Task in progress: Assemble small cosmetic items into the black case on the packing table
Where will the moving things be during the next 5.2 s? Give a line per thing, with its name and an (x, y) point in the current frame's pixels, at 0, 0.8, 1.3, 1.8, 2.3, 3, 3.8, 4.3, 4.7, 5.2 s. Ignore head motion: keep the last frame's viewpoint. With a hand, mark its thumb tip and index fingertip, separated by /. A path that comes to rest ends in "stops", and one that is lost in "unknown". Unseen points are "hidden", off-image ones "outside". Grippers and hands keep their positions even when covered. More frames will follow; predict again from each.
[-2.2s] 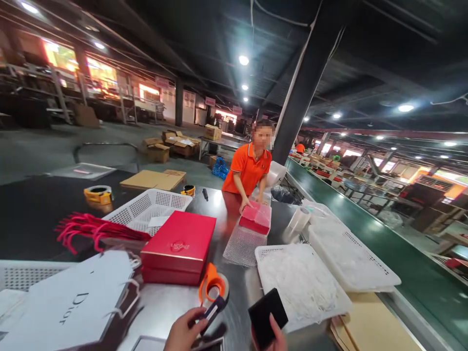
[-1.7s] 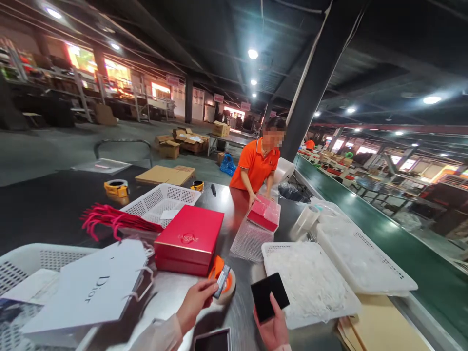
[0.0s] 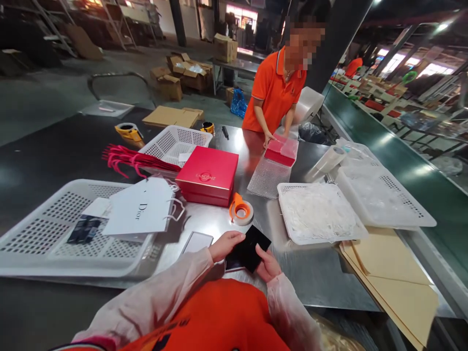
black foam insert: (252, 248) (251, 247) (251, 242) (249, 244) (243, 251) (226, 260) (280, 245) (270, 244) (257, 245) (251, 246)
small blue cosmetic stick: hidden hidden hidden hidden hidden (222, 247) (238, 263) (239, 264) hidden hidden
left hand: (247, 235)/(245, 244) (247, 235)/(245, 242) (248, 246)/(248, 235) (247, 248)/(249, 240) (245, 248)/(243, 232) (224, 263)/(228, 245) (234, 267)/(235, 264) (232, 268)/(231, 267) (242, 250)/(245, 243) (241, 249)/(245, 240)
right hand: (255, 244)/(250, 239) (254, 248)/(250, 235) (248, 248)/(245, 237) (244, 253)/(244, 241) (244, 256)/(247, 246) (225, 267)/(229, 256) (282, 246)/(287, 245) (273, 246)/(278, 244) (265, 244)/(265, 246) (260, 246)/(259, 246)

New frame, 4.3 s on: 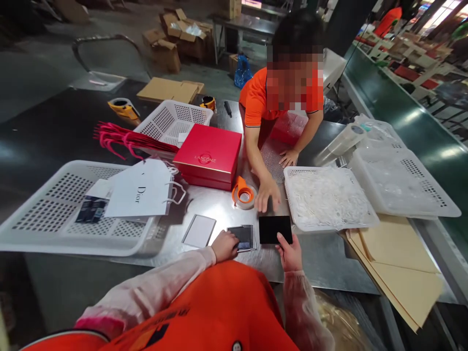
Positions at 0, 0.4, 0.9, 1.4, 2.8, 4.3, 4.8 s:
black foam insert: (275, 230) (261, 230) (255, 232) (251, 235) (247, 233) hidden hidden
left hand: (236, 250)/(235, 248) (245, 235)/(249, 228) (245, 234)/(248, 225) (250, 244)/(251, 230) (244, 235)/(247, 228) unknown
right hand: (277, 233)/(283, 230) (270, 231)/(270, 231) (264, 232)/(263, 231) (259, 237)/(254, 235) (257, 234)/(254, 231) unknown

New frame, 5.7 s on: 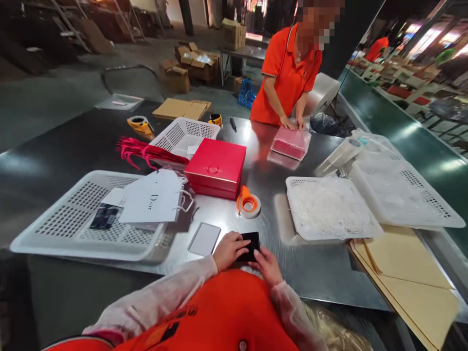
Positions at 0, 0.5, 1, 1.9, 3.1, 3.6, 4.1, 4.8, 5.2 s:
black foam insert: (248, 247) (258, 237) (272, 240) (245, 244) (245, 245) stops
small blue cosmetic stick: hidden hidden (251, 251) (227, 237) (229, 236) (239, 231) (235, 231) (235, 237) (245, 243)
left hand: (248, 246)/(250, 241) (242, 239)/(244, 237) (245, 255)/(247, 255) (236, 242)/(231, 240) (235, 242)/(231, 238) (239, 237)/(240, 230) (234, 239)/(237, 230) (234, 243)/(239, 234) (238, 246)/(241, 238)
right hand: (255, 249)/(250, 243) (268, 242)/(265, 238) (282, 245)/(282, 243) (254, 247)/(256, 242) (255, 250)/(256, 238) (254, 249)/(251, 239) (254, 249)/(249, 241) (259, 250)/(252, 237) (260, 252)/(256, 236)

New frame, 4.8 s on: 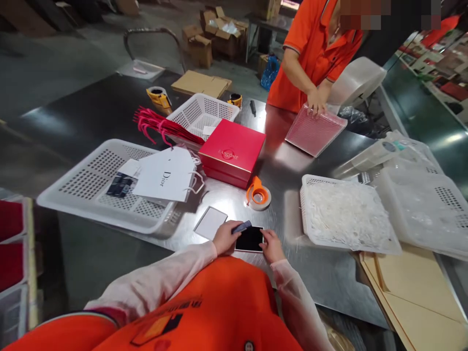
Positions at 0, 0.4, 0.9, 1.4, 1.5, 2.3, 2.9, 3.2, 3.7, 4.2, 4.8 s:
small blue cosmetic stick: (241, 227) (251, 235) (244, 218) (243, 225) (244, 224) (253, 236) (244, 222) stops
left hand: (240, 233)/(246, 225) (243, 236)/(248, 229) (239, 228)/(242, 224) (237, 233)/(240, 229) (237, 233)/(239, 228) (245, 239)/(246, 237) (239, 230)/(240, 225) stops

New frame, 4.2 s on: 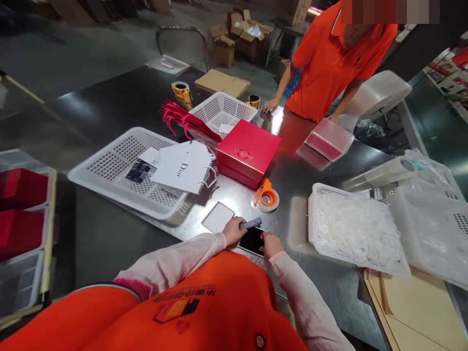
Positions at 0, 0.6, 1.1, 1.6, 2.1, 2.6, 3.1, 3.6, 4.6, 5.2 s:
small blue cosmetic stick: (252, 223) (252, 225) (252, 225) (251, 224) (251, 225) (252, 225) (253, 225) (255, 231) (255, 242) (256, 243)
small black foam strip: hidden hidden hidden hidden hidden hidden hidden hidden (289, 249) (278, 240)
left hand: (244, 230)/(246, 225) (245, 231)/(247, 227) (245, 231)/(247, 226) (244, 230)/(248, 223) (245, 231)/(248, 225) (245, 230)/(248, 226) (245, 230)/(248, 226) (246, 232)/(250, 231) (246, 240)/(250, 240) (248, 241)/(250, 240)
right hand: (264, 249)/(260, 239) (264, 248)/(261, 241) (263, 249)/(261, 240) (261, 247)/(260, 238) (260, 251)/(264, 239) (261, 252)/(262, 243) (258, 251)/(259, 242) (258, 250)/(259, 242) (292, 248)/(296, 247) (279, 242)/(281, 243)

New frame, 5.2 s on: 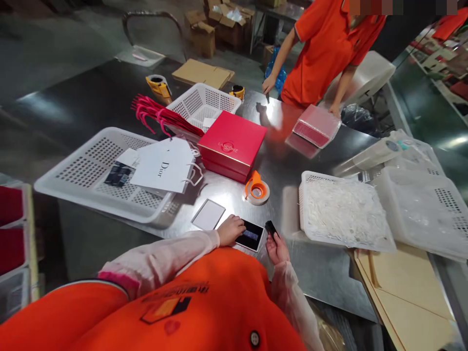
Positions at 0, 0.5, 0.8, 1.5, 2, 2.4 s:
left hand: (241, 234)/(243, 233) (240, 234)/(242, 232) (239, 234)/(243, 231) (239, 234)/(246, 227) (234, 236)/(236, 228) (235, 236)/(237, 225)
right hand: (273, 232)/(275, 233) (284, 234)/(283, 234) (255, 244)/(265, 229) (252, 243)/(262, 225) (243, 232)/(240, 225) (246, 232)/(242, 228)

